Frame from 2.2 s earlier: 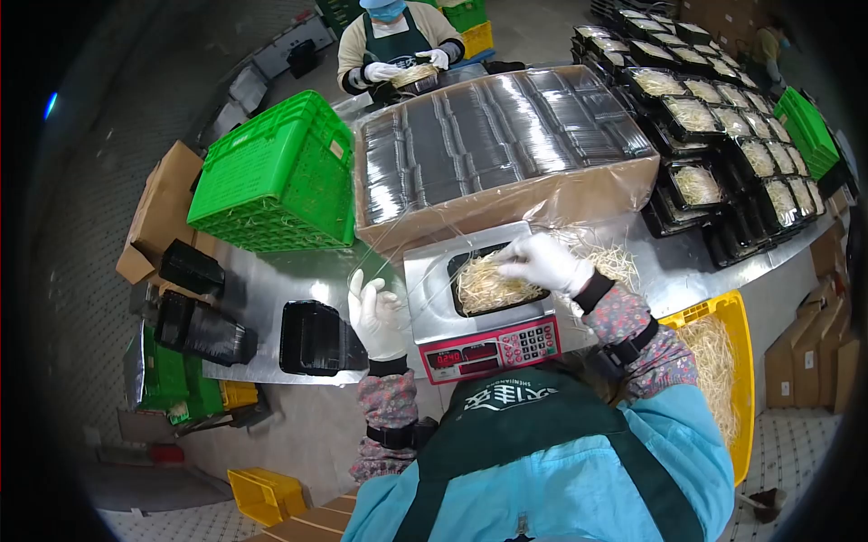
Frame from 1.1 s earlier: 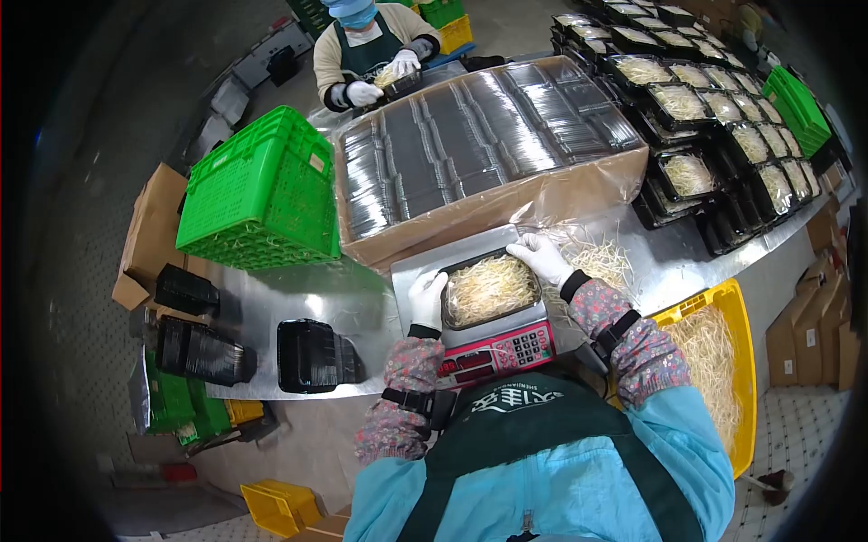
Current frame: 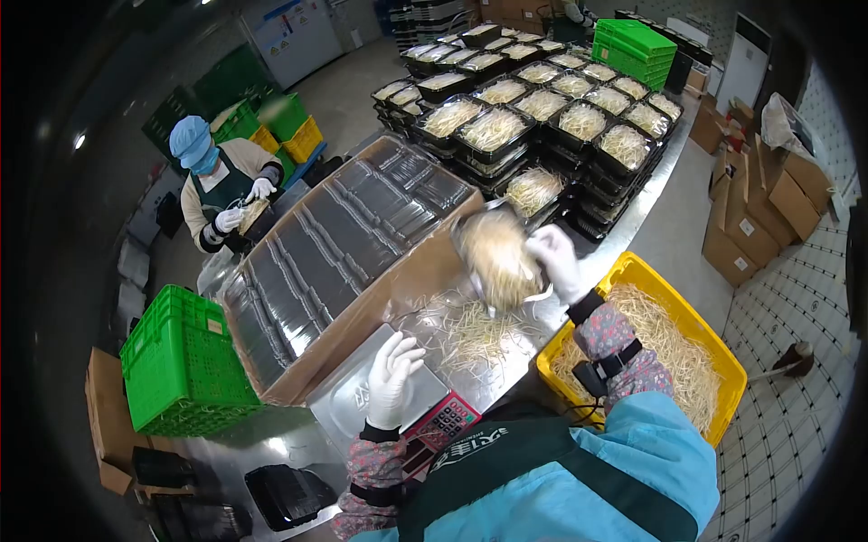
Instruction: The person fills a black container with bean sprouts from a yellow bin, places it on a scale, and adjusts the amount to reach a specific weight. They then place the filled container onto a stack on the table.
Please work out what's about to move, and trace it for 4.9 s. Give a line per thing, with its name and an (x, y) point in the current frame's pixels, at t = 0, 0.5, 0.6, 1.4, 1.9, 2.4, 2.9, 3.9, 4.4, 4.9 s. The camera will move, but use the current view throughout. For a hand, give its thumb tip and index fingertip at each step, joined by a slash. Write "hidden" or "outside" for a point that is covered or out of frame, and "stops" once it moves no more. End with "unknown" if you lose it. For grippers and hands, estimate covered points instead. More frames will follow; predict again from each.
black plastic tray: (498, 257) (530, 176) (534, 182) stops
clear plastic lid: (498, 255) (530, 175) stops
black plastic tray: (279, 496) (279, 496) (279, 496) (239, 458) (488, 310) stops
left hand: (406, 359)/(399, 334) (340, 406)/(323, 392) (308, 441)/(283, 437) (251, 466)/(249, 464) (479, 337)/(484, 328) (578, 382)/(607, 342) (570, 391)/(602, 353) (644, 372)/(664, 343) (644, 382)/(673, 362) (663, 382)/(667, 371)
right hand: (527, 246)/(533, 242) (552, 178)/(547, 189) (560, 195)/(552, 203) (399, 367)/(400, 331) (562, 416)/(570, 390) (616, 413)/(642, 374) (602, 415)/(621, 363) (662, 393)/(674, 353) (674, 398)/(682, 372) (681, 410)/(685, 389)

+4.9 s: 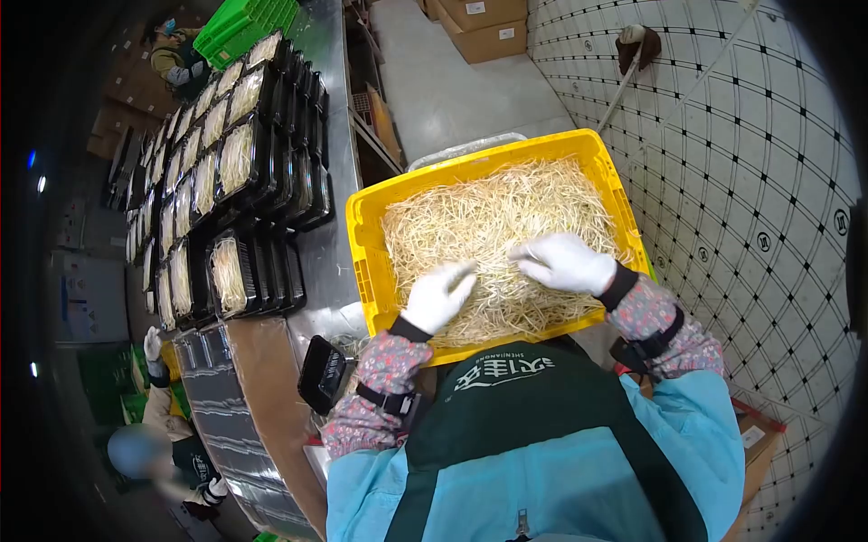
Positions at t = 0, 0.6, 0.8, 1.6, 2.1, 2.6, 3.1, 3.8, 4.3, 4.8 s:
left hand: (475, 283)/(471, 263) (472, 261)/(456, 225) (485, 322)/(468, 271) (463, 313)/(437, 253) (438, 328)/(435, 294) (471, 283)/(451, 214) (444, 285)/(436, 263) (473, 262)/(440, 210) (454, 271)/(459, 238) (427, 252)/(430, 247)
right hand: (528, 278)/(512, 253) (486, 261)/(480, 220) (523, 322)/(504, 267) (520, 300)/(498, 243) (516, 209)/(510, 183) (512, 282)/(478, 213) (516, 215)/(513, 196) (499, 245)/(479, 209) (503, 183)/(493, 167) (451, 237)/(459, 200)

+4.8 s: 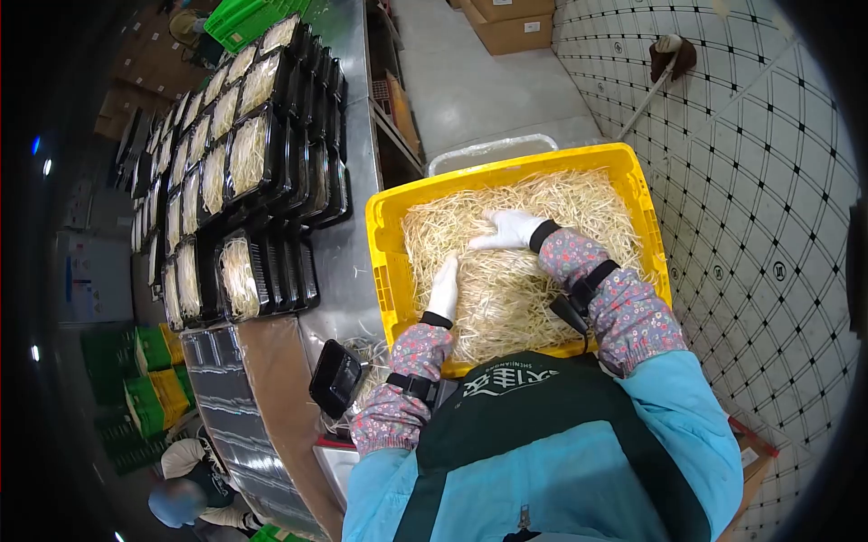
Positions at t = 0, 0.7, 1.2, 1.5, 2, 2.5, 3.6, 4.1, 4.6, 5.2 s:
black plastic tray: (335, 378) (335, 378) (335, 378) (333, 380) (321, 409) (340, 466) (342, 491) stops
bunch of bean sprouts: hidden hidden (483, 285) (482, 282) (459, 286) (334, 489) (336, 499) (335, 509) stops
left hand: (450, 260)/(453, 253) (342, 331)/(335, 313) (311, 417)/(311, 427) (330, 410)/(331, 405) (303, 435)/(288, 431) (334, 484)/(313, 477) (347, 497)/(330, 496) (337, 526)/(322, 526) (365, 531)/(336, 538) (352, 500)/(335, 499)
right hand: (478, 249)/(487, 209) (501, 267)/(494, 205) (499, 307)/(477, 254) (502, 298)/(484, 257) (484, 294)/(439, 250) (346, 481)/(312, 480) (331, 470)/(329, 466) (317, 416)/(322, 411) (290, 432)/(291, 425) (332, 482)/(327, 474)

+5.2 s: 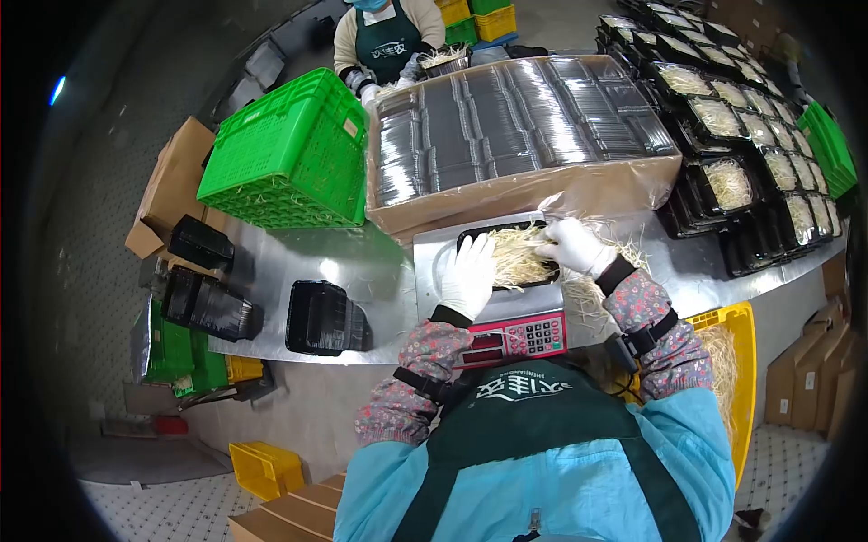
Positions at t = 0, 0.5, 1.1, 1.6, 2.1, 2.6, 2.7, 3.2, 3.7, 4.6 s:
clear plastic lid: hidden hidden hidden hidden hidden hidden hidden hidden (586, 156) (609, 207)
left hand: (493, 266)/(492, 242) (442, 272)/(418, 238) (529, 273)/(518, 232) (491, 277)/(459, 220) (489, 254)/(474, 224) (510, 256)/(507, 239) (510, 257)/(506, 235) (459, 246)/(458, 230) (476, 238)/(476, 232) (515, 278)/(515, 245)
right hand: (538, 250)/(541, 242) (622, 281)/(623, 253) (549, 253)/(555, 249) (537, 211)/(539, 206) (526, 240)/(528, 210) (495, 255)/(510, 238) (500, 258)/(511, 229) (572, 159)/(573, 146) (594, 146)/(594, 140) (647, 186)/(648, 174)

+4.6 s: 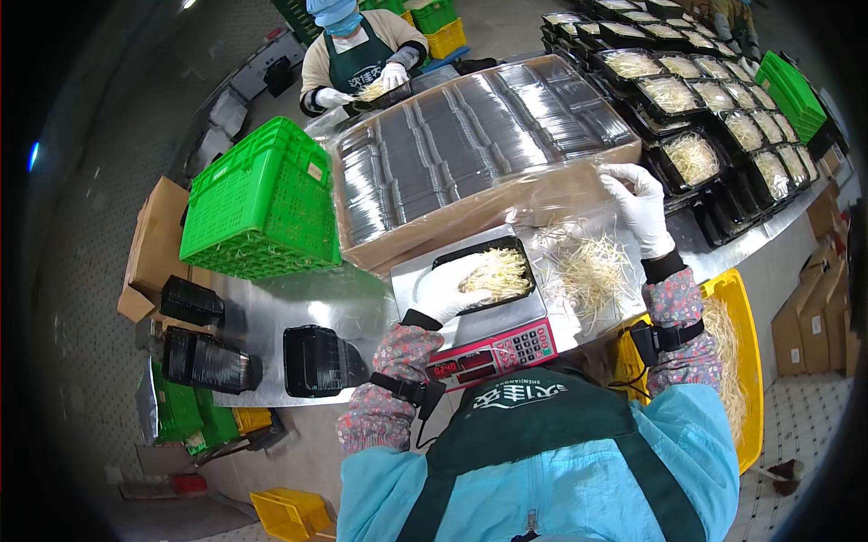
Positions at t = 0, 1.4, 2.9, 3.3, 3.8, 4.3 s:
black plastic tray: (484, 275) (480, 265) (580, 258) (694, 144) (699, 139) (699, 139)
clear plastic lid: (570, 210) (479, 261) (582, 255) (695, 142) (700, 135) (700, 135)
bunch of bean sprouts: (492, 274) (480, 265) (581, 258) (692, 142) (695, 133) (695, 133)
left hand: (490, 295)/(485, 263) (434, 258)/(431, 250) (552, 265)/(553, 279) (575, 263)/(572, 283) (540, 257)/(545, 263) (426, 275)/(415, 261)
right hand: (604, 182)/(603, 169) (501, 226)/(506, 223) (605, 242)/(610, 237) (711, 150)/(718, 160) (685, 137)/(693, 121) (689, 129)/(697, 110)

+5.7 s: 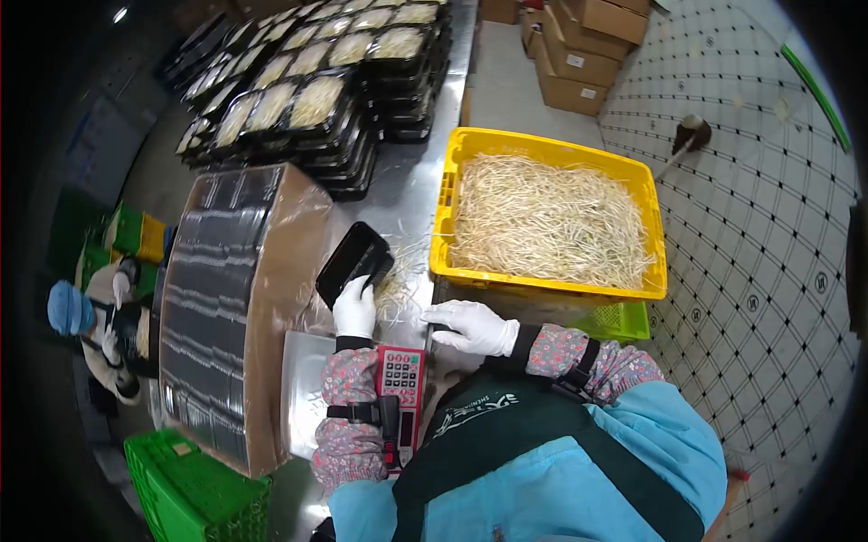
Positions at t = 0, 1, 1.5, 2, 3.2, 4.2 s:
left hand: (368, 286)/(366, 276) (522, 223)/(517, 183) (498, 178)/(478, 160) (509, 246)/(503, 215) (506, 269)/(496, 207) (519, 228)/(524, 171)
right hand: (436, 338)/(424, 317) (564, 212)/(549, 181) (523, 175)/(528, 159) (544, 249)/(535, 213) (546, 249)/(530, 203) (554, 230)/(544, 172)

